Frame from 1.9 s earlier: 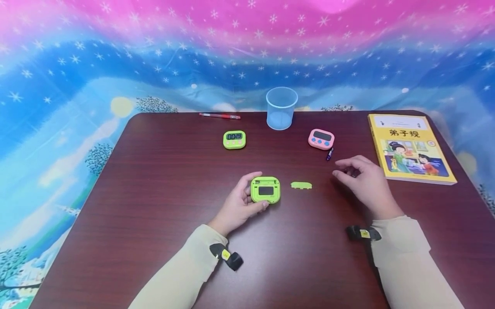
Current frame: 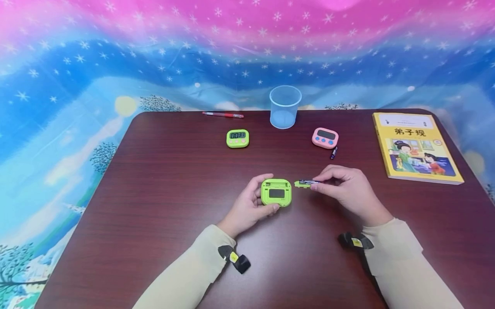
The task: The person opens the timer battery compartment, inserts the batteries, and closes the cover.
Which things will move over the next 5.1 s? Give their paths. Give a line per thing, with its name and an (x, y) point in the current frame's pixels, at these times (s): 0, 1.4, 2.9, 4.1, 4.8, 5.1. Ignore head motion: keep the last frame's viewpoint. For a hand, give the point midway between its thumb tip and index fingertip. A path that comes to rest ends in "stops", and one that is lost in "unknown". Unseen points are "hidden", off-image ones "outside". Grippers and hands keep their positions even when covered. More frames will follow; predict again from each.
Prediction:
green digital timer: (276, 192) (282, 204) stops
green battery cover: (302, 185) hidden (305, 184) (297, 180) (284, 190) (282, 193)
small dark battery: (308, 182) (284, 196) (283, 193) (282, 194) (283, 196) hidden
left hand: (278, 191) (285, 200) stops
right hand: (315, 184) (295, 195) (312, 184) (307, 183) (294, 192) (293, 194)

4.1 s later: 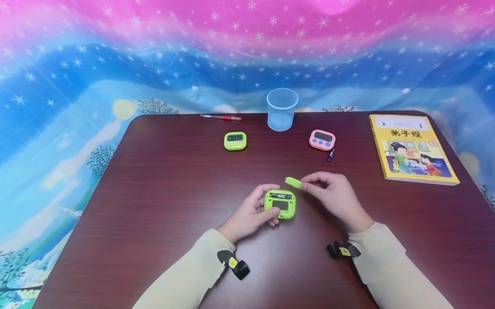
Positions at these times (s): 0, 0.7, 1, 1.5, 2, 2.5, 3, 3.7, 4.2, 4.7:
green battery cover: (294, 182) (281, 192) (279, 195) (275, 189) (274, 190) (275, 190) stops
left hand: (282, 200) (284, 202) (283, 202) (277, 192) (273, 190) (274, 191) (275, 191) (280, 196) stops
right hand: (304, 185) (292, 194) (290, 196) (283, 190) (281, 187) (281, 189) (281, 189) (283, 188) (284, 189) (286, 197)

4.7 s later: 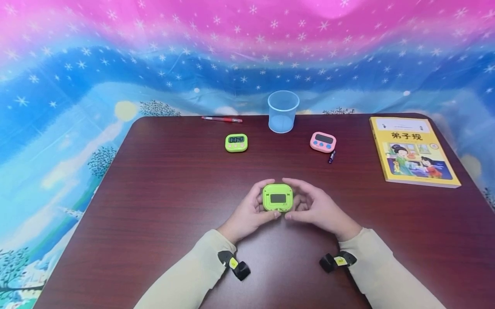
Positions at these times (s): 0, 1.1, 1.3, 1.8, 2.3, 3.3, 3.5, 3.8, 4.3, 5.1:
green digital timer: (278, 197) (278, 199) (278, 200) (281, 198) (278, 196) (277, 197) (279, 193) (280, 192) (279, 186) (279, 167)
left hand: (280, 197) (279, 200) (278, 201) (276, 202) (272, 197) (268, 190) (270, 191) (273, 194) (274, 188) (274, 168)
right hand: (286, 198) (285, 203) (285, 203) (288, 199) (287, 199) (285, 200) (287, 196) (287, 194) (289, 188) (290, 168)

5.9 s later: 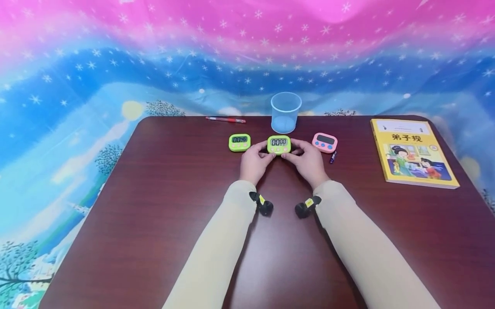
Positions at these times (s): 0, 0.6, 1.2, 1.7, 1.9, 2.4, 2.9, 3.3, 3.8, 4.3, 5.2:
pink digital timer: (325, 142) (325, 142) (325, 142) (325, 142) (324, 141) (323, 142) (325, 142) (323, 139) (310, 148) (290, 164) (279, 179)
left hand: (275, 147) (274, 143) (273, 142) (293, 138) (302, 140) (318, 147) (321, 146) (318, 145) (304, 149) (284, 166) (277, 182)
right hand: (288, 146) (288, 144) (292, 144) (313, 137) (324, 135) (336, 135) (333, 142) (331, 139) (317, 149) (298, 165) (287, 181)

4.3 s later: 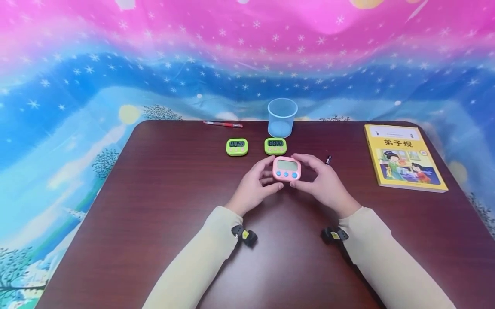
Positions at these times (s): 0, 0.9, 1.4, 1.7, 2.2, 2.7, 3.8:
pink digital timer: (287, 169) (276, 184) stops
left hand: (281, 171) (274, 186) (274, 185) (274, 186) (274, 185) (273, 184) (272, 175)
right hand: (295, 169) (284, 185) (285, 185) (286, 185) (287, 184) (286, 185) (284, 189)

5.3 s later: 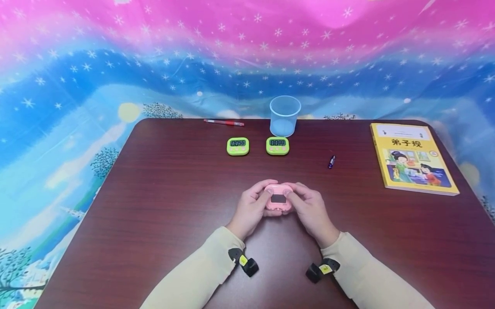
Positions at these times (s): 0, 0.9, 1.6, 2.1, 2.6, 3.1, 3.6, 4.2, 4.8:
pink battery cover: (278, 188) (279, 189) (280, 188) (279, 187) (283, 187) (297, 180) (310, 183) (318, 188) (318, 188)
left hand: (278, 186) (282, 190) (281, 188) (282, 190) (283, 197) (279, 189) stops
right hand: (285, 188) (283, 190) (284, 190) (287, 188) (291, 187) (306, 180) (319, 185) (326, 190) (327, 190)

